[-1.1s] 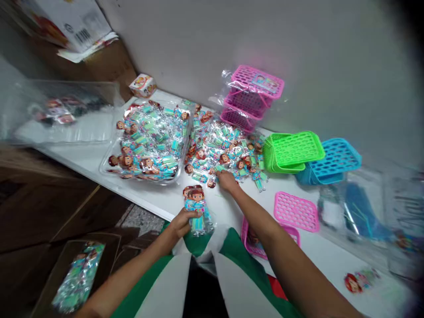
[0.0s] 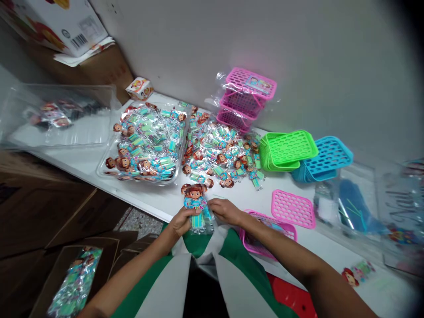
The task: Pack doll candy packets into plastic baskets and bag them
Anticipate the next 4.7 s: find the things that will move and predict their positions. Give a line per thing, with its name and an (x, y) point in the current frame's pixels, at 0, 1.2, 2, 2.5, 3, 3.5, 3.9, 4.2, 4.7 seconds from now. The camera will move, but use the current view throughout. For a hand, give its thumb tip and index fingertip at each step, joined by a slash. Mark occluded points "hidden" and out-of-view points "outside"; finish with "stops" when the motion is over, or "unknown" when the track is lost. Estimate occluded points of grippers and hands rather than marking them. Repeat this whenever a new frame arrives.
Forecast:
left hand: (201, 212)/(204, 205) (195, 212)/(198, 204) (193, 212)/(196, 205) (194, 208)/(200, 199) (195, 211)/(200, 202) (202, 212)/(206, 202) (207, 211)/(208, 200) (204, 210)/(205, 206) (202, 210)/(204, 205)
right hand: (213, 211)/(206, 212) (227, 186)/(222, 185) (218, 182)/(216, 180) (213, 198)/(204, 192) (230, 166)/(227, 162) (217, 196)/(204, 200) (211, 197)/(209, 191) (217, 166)/(211, 175) (218, 173)/(220, 176)

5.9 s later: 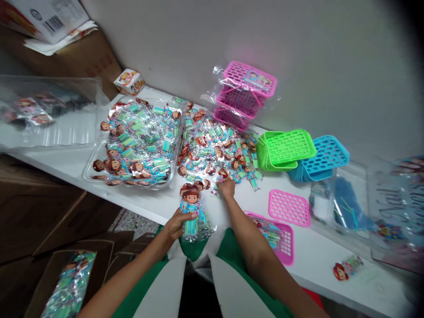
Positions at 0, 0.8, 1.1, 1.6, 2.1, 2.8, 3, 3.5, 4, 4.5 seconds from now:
stack of doll candy packets: (192, 212) (193, 211) (191, 212) (195, 209) (203, 206) stops
brown-haired doll candy packet: hidden hidden hidden (232, 176) (232, 176) (242, 176) (223, 193) hidden hidden hidden
left hand: (197, 216)/(199, 207) (197, 216)/(199, 208) (196, 215)/(197, 208) (200, 212)/(202, 205) (207, 210)/(209, 203) stops
right hand: (218, 181)/(221, 180) (238, 178)/(233, 174) (236, 182)/(234, 181) (224, 188)/(223, 191) (229, 191)/(227, 193) (247, 182)/(248, 177) (224, 195)/(220, 191) (243, 159)/(250, 154) (222, 200)/(216, 196) (251, 184)/(247, 182)

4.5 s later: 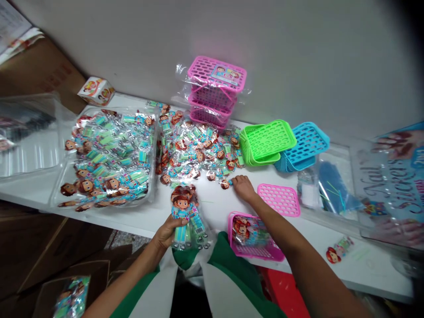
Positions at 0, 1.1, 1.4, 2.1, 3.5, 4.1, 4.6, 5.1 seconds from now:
stack of doll candy packets: (185, 216) (192, 225) (187, 233) (193, 250) (195, 238) (182, 220) (202, 228) (244, 249)
left hand: (188, 223)/(192, 212) (199, 230)/(201, 212) (195, 242)/(200, 221) (194, 258)/(204, 236) (198, 244)/(204, 225) (186, 226)/(189, 214) (204, 232)/(207, 217) (245, 258)/(244, 233)
right hand: (238, 183)/(233, 182) (207, 207)/(199, 201) (202, 227)/(201, 207) (212, 212)/(199, 198) (210, 216)/(198, 206) (223, 162)/(233, 155) (196, 241)/(197, 215) (230, 261)/(233, 234)

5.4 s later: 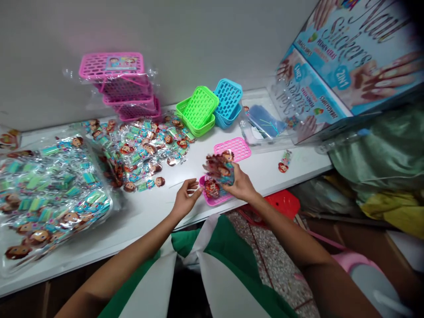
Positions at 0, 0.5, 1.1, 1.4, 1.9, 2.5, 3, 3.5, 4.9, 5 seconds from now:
stack of doll candy packets: (221, 170) (221, 185) (222, 185) (221, 186) (222, 186) (222, 185) (206, 192) stops
blue doll candy packet: (151, 184) (151, 184) (151, 184) (151, 184) (151, 184) (151, 184) (150, 187) (152, 193) (138, 199) (133, 202)
left hand: (202, 188)/(198, 181) (224, 195)/(222, 174) (221, 196)/(222, 180) (216, 187)/(218, 178) (218, 189)/(220, 179) (219, 192)/(218, 180) (159, 215)/(163, 210) (146, 196)/(149, 201) (135, 202)/(134, 194) (133, 202)/(136, 197)
right hand: (221, 186)/(223, 167) (224, 185)/(218, 178) (224, 187)/(221, 174) (222, 184)/(220, 172) (222, 182)/(219, 172) (222, 182)/(221, 173) (153, 190)/(153, 182) (137, 181)/(139, 178) unknown

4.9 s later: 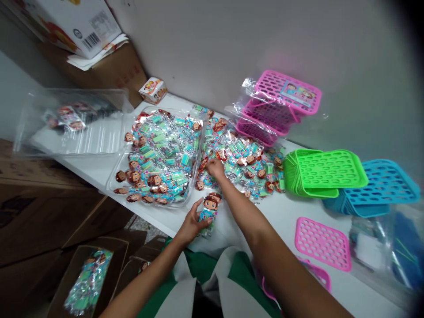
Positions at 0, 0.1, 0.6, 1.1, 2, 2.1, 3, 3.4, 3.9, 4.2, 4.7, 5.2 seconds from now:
blue doll candy packet: (209, 210) (205, 212) (210, 209) (205, 208) (194, 210) (196, 209) (192, 212) (193, 216) stops
red-haired pink doll candy packet: (216, 200) (214, 203) (225, 202) (214, 210) (227, 209) (227, 209) (227, 206) (206, 235) (218, 249) (206, 245) (204, 246) (208, 239)
bunch of thin green candy sticks: hidden hidden (219, 246) (219, 246) (219, 246) (219, 246) (219, 246) (219, 246) (219, 246) (223, 237) (223, 238) (216, 231)
left hand: (212, 220)/(209, 204) (211, 219)/(211, 210) (216, 220)/(217, 206) (213, 214)/(211, 210) (198, 218)/(192, 217) (197, 217)/(192, 216) (210, 220)/(217, 210) (205, 229)/(206, 229) (217, 246)/(213, 248) (207, 238)/(203, 241) (203, 239)/(199, 242) (208, 231)/(207, 235)

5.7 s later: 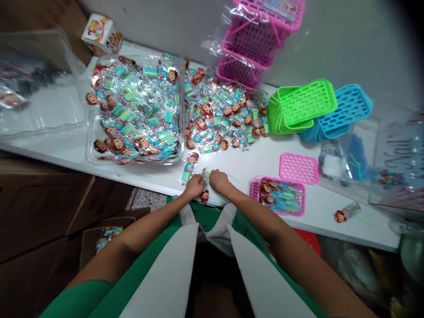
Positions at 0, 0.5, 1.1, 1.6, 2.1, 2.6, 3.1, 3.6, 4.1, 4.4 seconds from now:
bunch of thin green candy sticks: (209, 178) (237, 166) (235, 163) (234, 161) (224, 155) (227, 163) (217, 157) (213, 164) (225, 164) (231, 186)
left hand: (202, 180)/(203, 184) (201, 179)/(199, 184) (208, 174)/(207, 179) (202, 175)/(200, 180) (202, 175)/(200, 179) (199, 176)/(197, 181) (197, 178)/(195, 182) stops
right hand: (212, 178)/(211, 176) (239, 170)/(240, 169) (241, 171)/(242, 167) (240, 165)/(242, 163) (228, 159)/(231, 158) (234, 171)/(234, 168) (225, 160)/(222, 156) (221, 171)/(221, 169) (232, 167)/(234, 165) (233, 190)/(237, 190)

